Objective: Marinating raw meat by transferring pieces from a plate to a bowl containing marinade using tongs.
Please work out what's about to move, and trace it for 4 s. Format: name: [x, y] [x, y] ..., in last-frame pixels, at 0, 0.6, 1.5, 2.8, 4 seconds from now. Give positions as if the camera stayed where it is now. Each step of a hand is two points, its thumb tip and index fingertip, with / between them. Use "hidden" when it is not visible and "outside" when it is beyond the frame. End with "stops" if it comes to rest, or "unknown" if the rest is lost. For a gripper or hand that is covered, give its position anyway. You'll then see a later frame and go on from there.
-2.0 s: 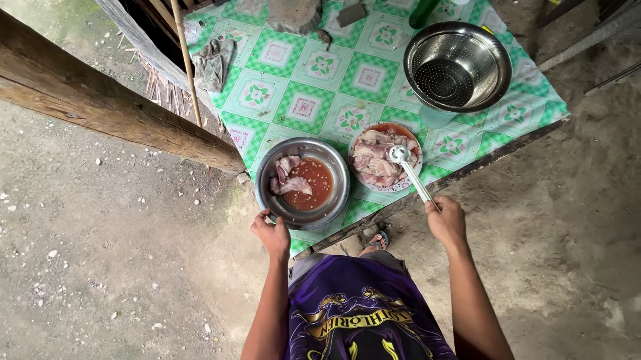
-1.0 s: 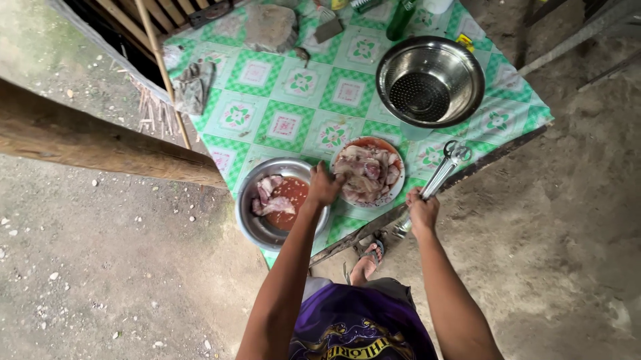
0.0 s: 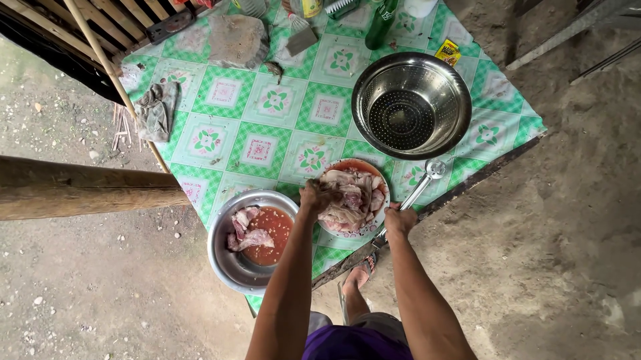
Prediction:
metal tongs: [410, 200] [418, 202] [406, 204] [352, 209] [354, 210]
floral plate of raw meat: [352, 198] [354, 200] [330, 228] [293, 260] [297, 258]
left hand: [338, 198]/[314, 182] [341, 202]/[316, 186] [314, 237]/[293, 226] [273, 271]/[273, 276] [272, 266]/[273, 268]
right hand: [386, 208]/[393, 207] [393, 208]/[399, 208] [379, 221]/[387, 217] [338, 230]/[339, 229] [341, 237]/[343, 231]

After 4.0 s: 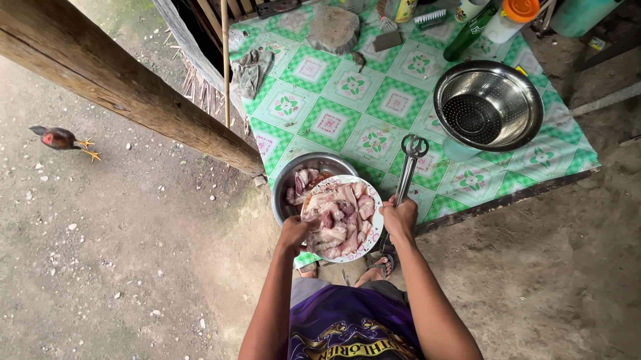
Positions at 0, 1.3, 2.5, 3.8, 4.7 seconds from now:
metal tongs: [403, 187] [438, 216] [428, 204] [325, 222] [334, 218]
floral plate of raw meat: [342, 218] [394, 191] [384, 175] stops
left hand: [317, 221]/[314, 226] [380, 179]/[365, 162] [369, 164]/[349, 142] [273, 214]/[275, 206] [271, 214]/[273, 206]
right hand: [384, 209]/[388, 204] [418, 220]/[423, 218] [413, 207]/[415, 211] [325, 233]/[335, 221] [334, 226]/[341, 225]

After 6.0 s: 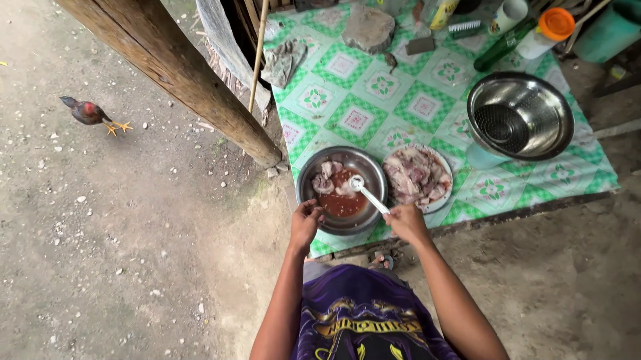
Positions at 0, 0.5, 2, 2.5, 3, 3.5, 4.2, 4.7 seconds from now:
metal tongs: [380, 205] [392, 189] [392, 195] [378, 217] [370, 216] [391, 207] stops
long raw meat slice: [347, 188] [362, 180] [358, 186] [349, 191] [330, 203] [355, 196] [351, 190] [354, 185]
left hand: [320, 208]/[317, 201] [316, 213]/[312, 205] [311, 217]/[308, 209] [311, 218]/[308, 211] [312, 220]/[311, 214] [309, 221]/[300, 211] [316, 212]/[307, 200] [317, 213]/[306, 200]
right hand: [385, 215]/[387, 219] [396, 198]/[402, 199] [398, 206]/[403, 211] [391, 223]/[391, 223] [379, 226]/[382, 225] [396, 212]/[401, 209] [391, 218]/[396, 220] [395, 220]/[400, 216]

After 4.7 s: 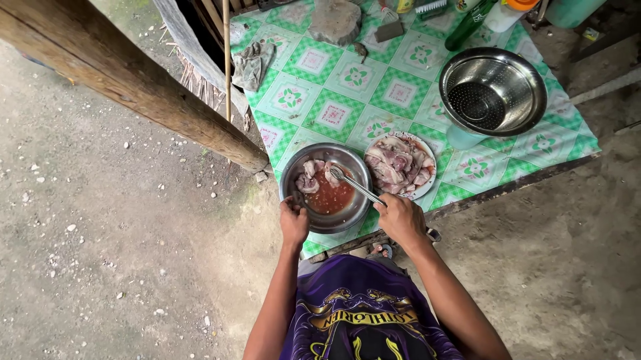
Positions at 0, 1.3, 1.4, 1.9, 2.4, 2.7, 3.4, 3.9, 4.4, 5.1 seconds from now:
metal tongs: [372, 196] [429, 179] [431, 179] [439, 177] [348, 207] [346, 204] [359, 214] [365, 206] [365, 202] [373, 182]
long raw meat slice: [332, 176] [394, 162] [396, 161] [400, 159] hidden hidden hidden hidden hidden hidden
rounded raw meat slice: [306, 184] [306, 184] [306, 184] [306, 184] [306, 184] [313, 181] [319, 190] [333, 189] [333, 187] [338, 170]
left hand: [303, 209]/[290, 198] [311, 225]/[297, 216] [311, 226]/[295, 217] [304, 224]/[289, 216] [290, 216]/[275, 207] [283, 211]/[269, 201] [288, 210]/[273, 200] [295, 213]/[279, 205] stops
right hand: [376, 205]/[381, 200] [436, 191]/[441, 193] [437, 190]/[444, 189] [441, 190]/[450, 189] [356, 215]/[357, 204] [356, 214]/[355, 202] [361, 218]/[363, 219] [368, 211]/[379, 216] [370, 210]/[379, 217] [382, 189]/[385, 191]

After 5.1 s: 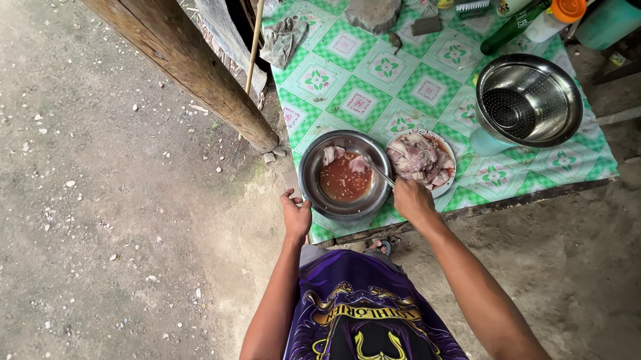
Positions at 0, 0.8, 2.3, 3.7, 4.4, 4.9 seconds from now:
metal tongs: [391, 182] [363, 209] [365, 211] [366, 210] [374, 209] [371, 205]
rounded raw meat slice: [359, 165] [335, 190] [347, 186] [348, 185] [339, 183] [339, 178]
right hand: [400, 191]/[401, 193] [366, 214]/[375, 215] [377, 223]/[377, 211] [381, 221]/[375, 203] [378, 217]/[384, 218] [377, 214]/[384, 215]

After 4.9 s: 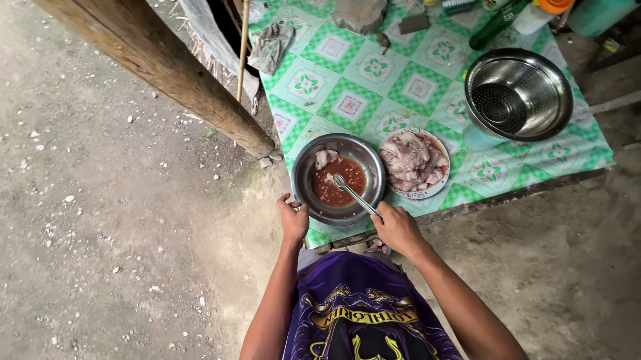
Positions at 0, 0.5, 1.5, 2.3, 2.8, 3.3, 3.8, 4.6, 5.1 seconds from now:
metal tongs: [367, 206] [368, 206] [426, 201] [434, 222] [421, 209] [344, 199] [337, 197] [361, 210] [383, 199]
rounded raw meat slice: [333, 181] [334, 182] [404, 159] [411, 159] stops
small raw meat chunk: [325, 158] [325, 158] [325, 158] [325, 158] [325, 158] [325, 158] [317, 158] [320, 167] [350, 174]
left hand: [305, 206]/[288, 194] [308, 204]/[292, 193] [310, 205]/[294, 193] [306, 205]/[290, 194] [300, 207]/[284, 195] [289, 209]/[272, 198] [281, 203]/[266, 189] [291, 202]/[274, 188] [303, 207]/[286, 195]
right hand: [373, 215]/[380, 215] [374, 216]/[380, 218] [423, 204]/[426, 211] [431, 221]/[429, 226] [419, 217]/[421, 220] [340, 207]/[354, 203] [334, 203]/[345, 206] [361, 214]/[361, 219] [385, 205]/[393, 209]

